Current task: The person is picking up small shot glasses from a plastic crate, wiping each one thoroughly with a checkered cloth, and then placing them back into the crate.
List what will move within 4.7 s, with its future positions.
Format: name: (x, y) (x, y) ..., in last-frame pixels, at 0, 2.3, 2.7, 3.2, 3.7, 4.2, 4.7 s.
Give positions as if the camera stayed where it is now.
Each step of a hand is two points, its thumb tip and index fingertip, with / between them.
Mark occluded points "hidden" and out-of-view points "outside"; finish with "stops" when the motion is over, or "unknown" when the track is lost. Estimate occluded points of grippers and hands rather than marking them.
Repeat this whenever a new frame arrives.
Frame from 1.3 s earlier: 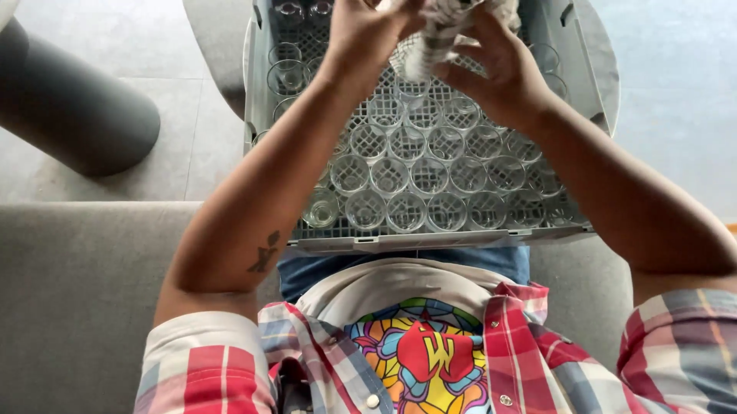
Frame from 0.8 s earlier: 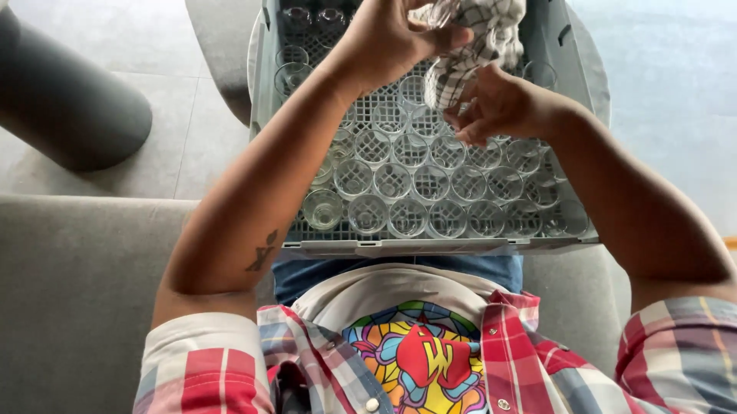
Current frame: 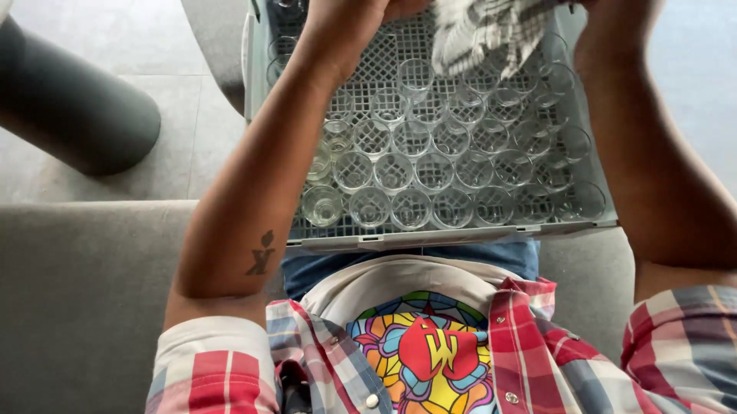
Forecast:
checkered cloth: (488, 32) (465, 63) (482, 57) (618, 188) (545, 204) (545, 209) (550, 191)
left hand: (451, 15)/outside outside outside (399, 24)/(382, 34) (405, 47)/(394, 49) (382, 42)/(393, 29) (178, 58)/(163, 48)
right hand: (542, 1)/outside (425, 22)/outside outside (551, 99)/(525, 100) (464, 165)/(473, 133) (464, 165)/(475, 135) (490, 157)/(486, 120)

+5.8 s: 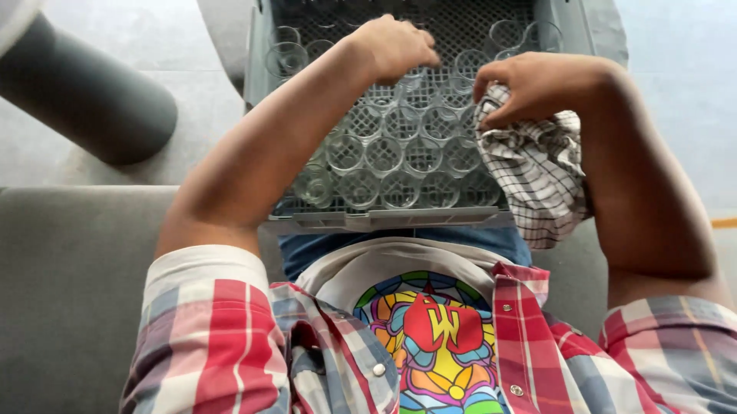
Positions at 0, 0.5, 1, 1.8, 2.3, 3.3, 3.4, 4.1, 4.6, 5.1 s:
checkered cloth: (534, 173) (551, 165) (463, 78) (470, 54) (442, 81) (485, 20) (482, 40) (473, 61) (467, 53) (480, 53)
clear shot glass: (412, 82) hidden hidden outside outside (449, 10) (453, 15) (444, 7) (451, 3) outside
right hand: (484, 129)/(481, 107) (501, 94)/(512, 74) (533, 40)/(524, 39) outside (470, 54)/(467, 43) (452, 68)/(462, 23) (468, 65)/(468, 21) (480, 67)/(468, 38) (456, 74)/(453, 48) (486, 14)/(478, 6)

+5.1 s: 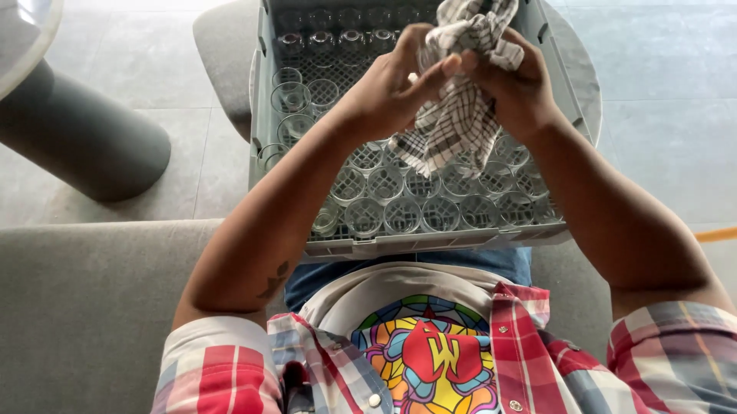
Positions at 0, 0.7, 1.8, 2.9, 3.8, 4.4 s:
checkered cloth: (463, 92) (464, 92) (454, 102) (462, 105) (458, 107) (448, 113)
left hand: (450, 68)/(443, 48) (447, 70)/(435, 70) (435, 33)/(437, 97) (456, 64)/(433, 90) (449, 65)/(431, 82) (434, 44)/(424, 84)
right hand: (467, 60)/(459, 53) (481, 48)/(478, 68) (461, 76)/(455, 67) (465, 54)/(467, 71) (465, 48)/(470, 70) (453, 78)/(450, 72)

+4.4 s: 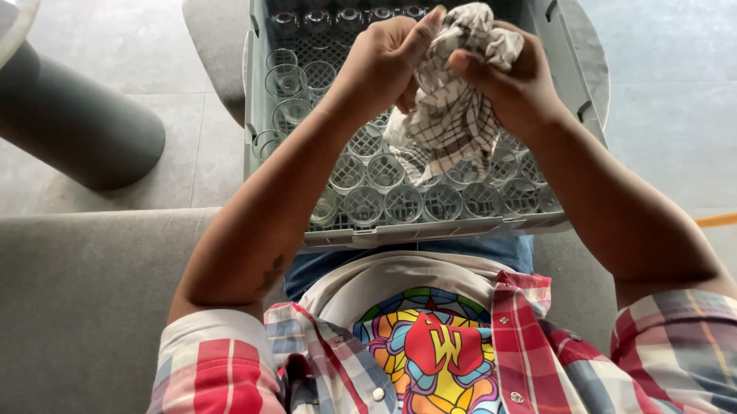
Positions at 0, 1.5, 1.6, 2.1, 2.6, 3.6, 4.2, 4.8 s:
left hand: (437, 22)/(426, 66) (429, 14)/(451, 68) (443, 25)/(464, 76) (432, 15)/(462, 29) (456, 40)/(439, 41) (448, 58)/(453, 5) (446, 35)/(446, 9) (446, 45)/(428, 16)
right hand: (457, 59)/(454, 52) (445, 78)/(454, 38) (462, 59)/(461, 44) (459, 63)/(460, 33) (467, 70)/(473, 39) (482, 63)/(498, 31) (478, 63)/(499, 19) (477, 64)/(485, 42)

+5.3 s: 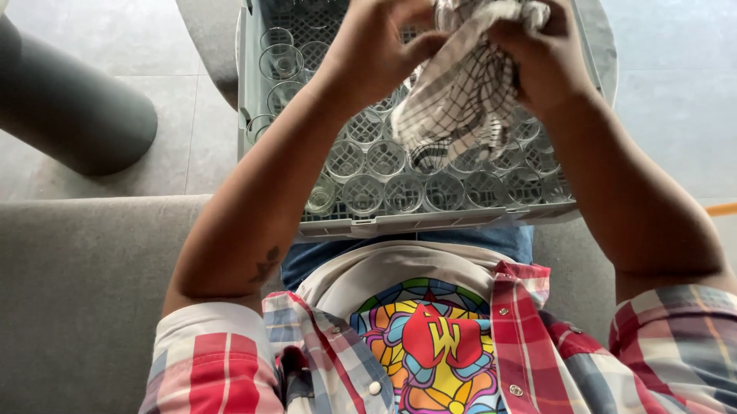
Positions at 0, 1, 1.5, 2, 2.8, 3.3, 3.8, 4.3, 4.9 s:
left hand: (450, 39)/(446, 23) (453, 36)/(433, 8) unknown
right hand: (490, 33)/(502, 6) (484, 32)/outside (478, 39)/outside (469, 38)/(495, 11) (476, 33)/(498, 9) (481, 22)/(496, 7) (483, 18)/(494, 11) (476, 24)/(473, 17) (481, 29)/(479, 21)

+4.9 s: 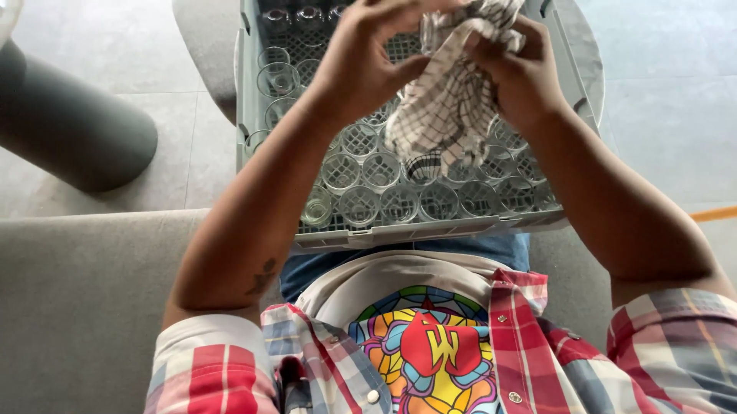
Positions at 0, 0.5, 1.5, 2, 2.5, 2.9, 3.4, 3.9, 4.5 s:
clear shot glass: (440, 30) (440, 18) (444, 22) (449, 23) (452, 21) (450, 19) (452, 21) (456, 21) (452, 30)
left hand: (445, 52)/(454, 13) (439, 54)/outside (443, 52)/outside (439, 51)/outside (439, 30)/outside (438, 41)/(437, 5) (436, 29)/(439, 6) (445, 42)/(442, 18) (442, 55)/(432, 16)
right hand: (468, 45)/(466, 38) (462, 45)/(457, 35) (464, 50)/(461, 32) (464, 46)/(464, 31) (455, 52)/(462, 38) (458, 50)/(466, 32) (459, 51)/(470, 35) (462, 49)/(474, 42) (471, 46)/(487, 32)

